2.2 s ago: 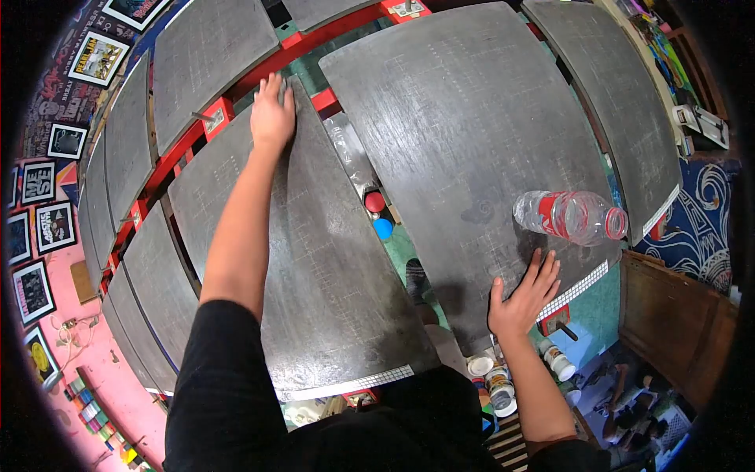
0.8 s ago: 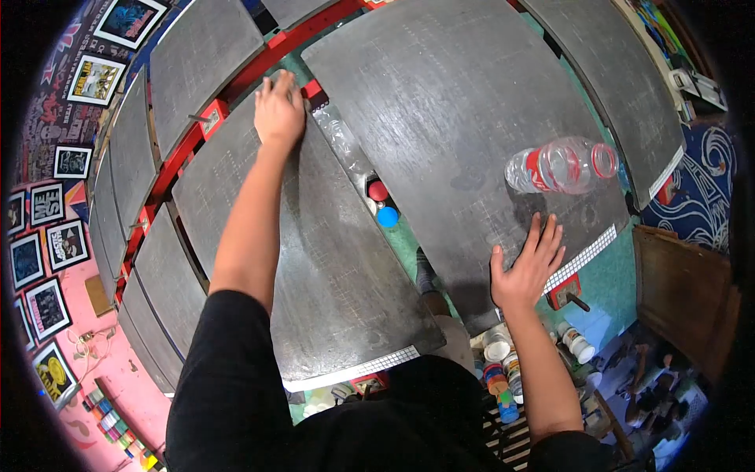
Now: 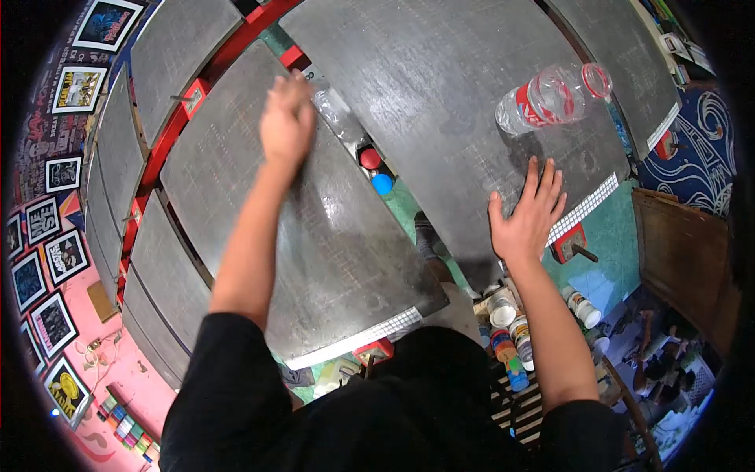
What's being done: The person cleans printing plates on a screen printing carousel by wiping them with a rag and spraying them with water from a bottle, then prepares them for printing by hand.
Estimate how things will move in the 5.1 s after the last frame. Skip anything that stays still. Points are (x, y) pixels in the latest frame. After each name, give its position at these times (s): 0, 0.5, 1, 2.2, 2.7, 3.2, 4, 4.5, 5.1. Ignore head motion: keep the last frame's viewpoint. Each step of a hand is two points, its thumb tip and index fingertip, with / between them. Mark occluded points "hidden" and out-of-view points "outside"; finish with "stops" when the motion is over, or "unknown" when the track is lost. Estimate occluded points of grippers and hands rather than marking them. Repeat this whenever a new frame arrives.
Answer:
small dark gray rag: (304, 83) (290, 111) (280, 186) hidden (419, 287) hidden hidden (295, 95) (230, 270)
left hand: (302, 105)/(307, 86) (308, 130)/(308, 107) (290, 207)/(291, 185) (386, 333)/(398, 311) (418, 298)/(429, 270) (408, 309)/(424, 288) (405, 294)/(421, 274) (304, 108)/(301, 87) (242, 281)/(229, 266)

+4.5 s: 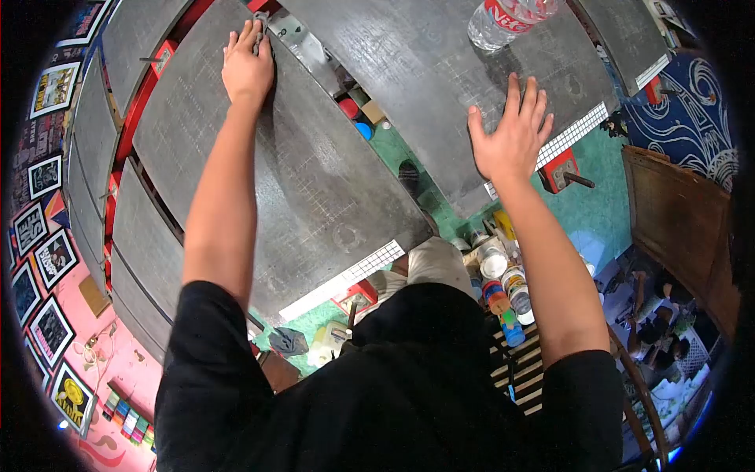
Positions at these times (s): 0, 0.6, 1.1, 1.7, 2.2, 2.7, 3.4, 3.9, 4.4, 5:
small dark gray rag: (260, 31) (201, 222) (211, 249) (196, 237) (185, 227) (200, 230) hidden hidden (244, 83) (206, 88)
left hand: (268, 41)/(266, 23) (214, 232)/(200, 218) (230, 255)/(214, 242) (276, 289)/(254, 275) (193, 237)/(177, 229) (202, 235)/(186, 223) (235, 222)/(229, 200) (324, 224)/(330, 199) (244, 94)/(238, 75) (211, 94)/(203, 78)

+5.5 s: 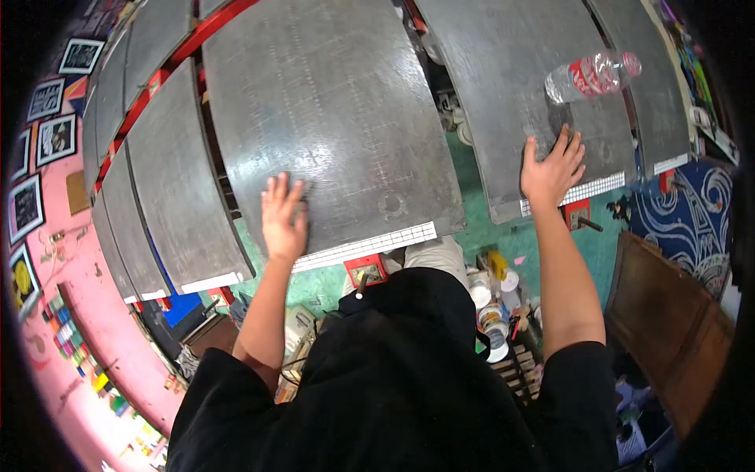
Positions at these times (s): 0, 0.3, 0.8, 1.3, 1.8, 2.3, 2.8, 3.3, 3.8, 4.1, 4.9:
small dark gray rag: (300, 209) (306, 193) (320, 163) hidden hidden hidden hidden hidden hidden hidden hidden
left hand: (304, 208)/(305, 181) (336, 211)/(336, 185) (315, 176)/(311, 154) (283, 216)/(275, 194) (299, 235)/(283, 211) (306, 237)/(310, 211) (378, 251)/(397, 229) (390, 243)/(408, 225) (423, 230)/(443, 213) (408, 182)/(416, 158) (340, 206)/(343, 186)

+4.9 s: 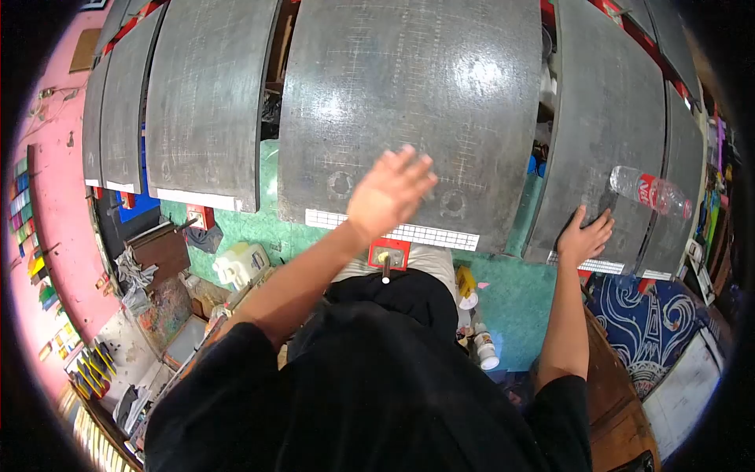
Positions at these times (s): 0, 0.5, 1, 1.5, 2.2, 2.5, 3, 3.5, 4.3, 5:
small dark gray rag: hidden hidden hidden hidden outside (539, 35) (534, 13) hidden hidden (512, 224)
left hand: (405, 182)/(421, 164) (469, 185)/(488, 168) (440, 39)/(444, 25) (529, 17)/(538, 7) outside (534, 28)/(548, 17) (537, 13)/(544, 3) (549, 4)/outside (528, 181)/(545, 170) (509, 230)/(522, 229)

